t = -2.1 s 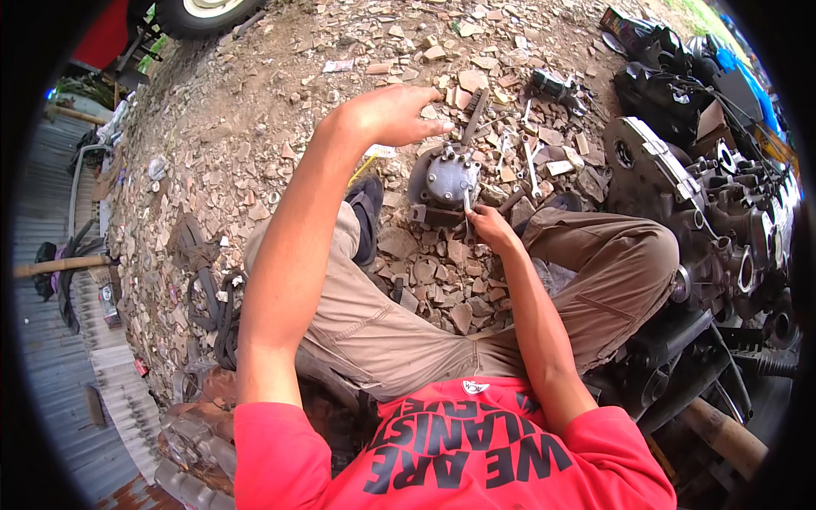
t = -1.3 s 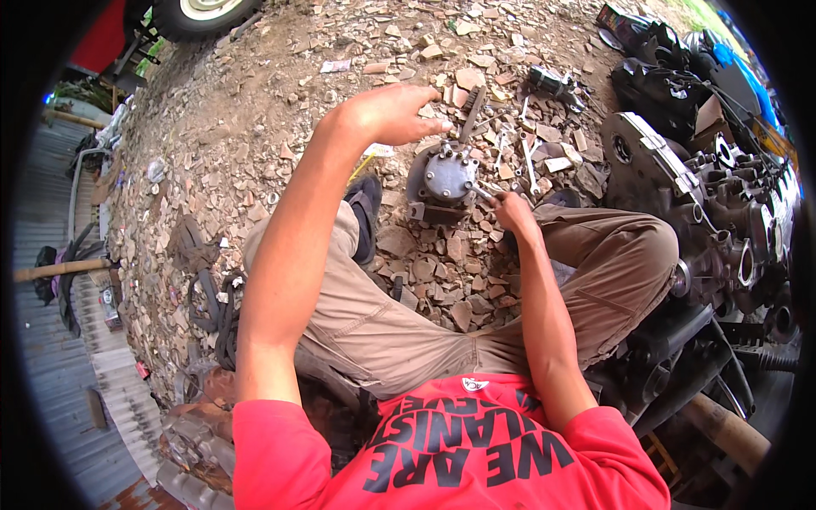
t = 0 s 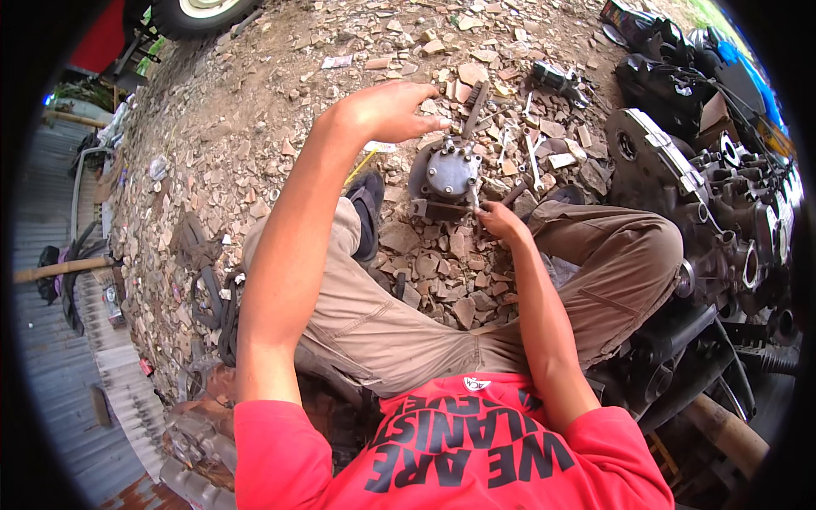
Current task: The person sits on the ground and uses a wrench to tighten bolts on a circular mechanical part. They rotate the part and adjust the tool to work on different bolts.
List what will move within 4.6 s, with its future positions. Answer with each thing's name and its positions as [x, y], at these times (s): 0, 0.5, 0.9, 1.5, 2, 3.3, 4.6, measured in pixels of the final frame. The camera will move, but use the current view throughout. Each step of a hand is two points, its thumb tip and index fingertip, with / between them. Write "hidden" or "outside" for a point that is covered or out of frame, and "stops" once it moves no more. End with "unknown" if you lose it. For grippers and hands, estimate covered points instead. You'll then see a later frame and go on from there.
silver combination wrench: [476, 201] [475, 190] [472, 206] [466, 202] [474, 205] [479, 203] [478, 168]
right hand: [473, 209]/[480, 207] [475, 195]/[473, 205] [468, 211]/[468, 220] [469, 214]/[475, 219] [472, 204]/[465, 210] [476, 214]/[473, 220] [463, 179]/[483, 185]

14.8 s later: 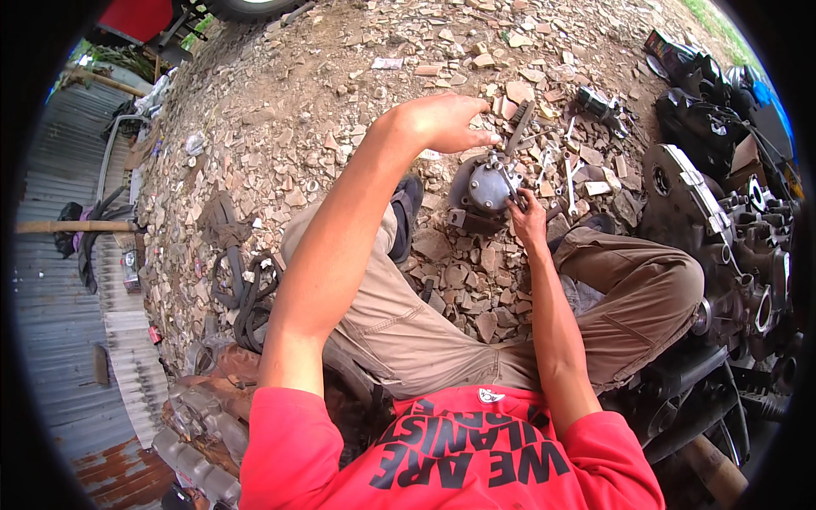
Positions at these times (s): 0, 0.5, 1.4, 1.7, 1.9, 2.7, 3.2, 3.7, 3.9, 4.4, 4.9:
silver combination wrench: [509, 185] [517, 188] [510, 186] [512, 188] [510, 186] [509, 187] [508, 186] [504, 187] [507, 185] [508, 185] [549, 158]
left hand: [498, 143]/[483, 108] [498, 142]/[484, 108] [494, 142]/[484, 108] [495, 143]/[486, 109] [494, 144]/[484, 109] [496, 144]/[485, 110] [498, 145]/[486, 112] [496, 146]/[485, 114] [499, 146]/[486, 114] [514, 143]/[500, 109] [506, 140]/[491, 106]
right hand: [508, 201]/[518, 191] [509, 199]/[521, 193] [510, 201]/[521, 193] [511, 200]/[522, 191] [509, 200]/[520, 192] [511, 201]/[520, 191] [509, 199]/[521, 187] [508, 202]/[518, 192] [510, 201]/[519, 191] [509, 198]/[520, 192] [552, 170]/[545, 174]

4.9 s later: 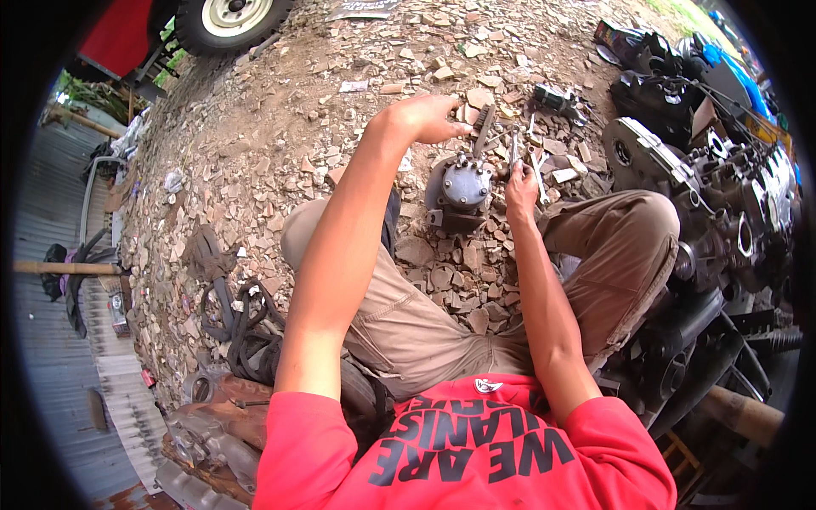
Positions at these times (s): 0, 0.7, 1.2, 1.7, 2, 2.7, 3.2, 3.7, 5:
silver combination wrench: [514, 150] [514, 149] [523, 178] [515, 170] [516, 188] [541, 207] hidden hidden hidden
left hand: [470, 132]/[453, 106] [433, 185]/[428, 171] [482, 208]/[482, 199] [485, 207]/[474, 194] [488, 205]/[477, 192] [464, 166]/[455, 152] [459, 171]/[456, 159] stops
right hand: [518, 160]/[512, 166] [523, 153]/[518, 159] [552, 164]/[542, 174] [549, 139]/[537, 153] [515, 138]/[512, 154] [482, 200]/[500, 195] [475, 196]/[495, 193] [478, 199]/[492, 195] [477, 200]/[488, 190]

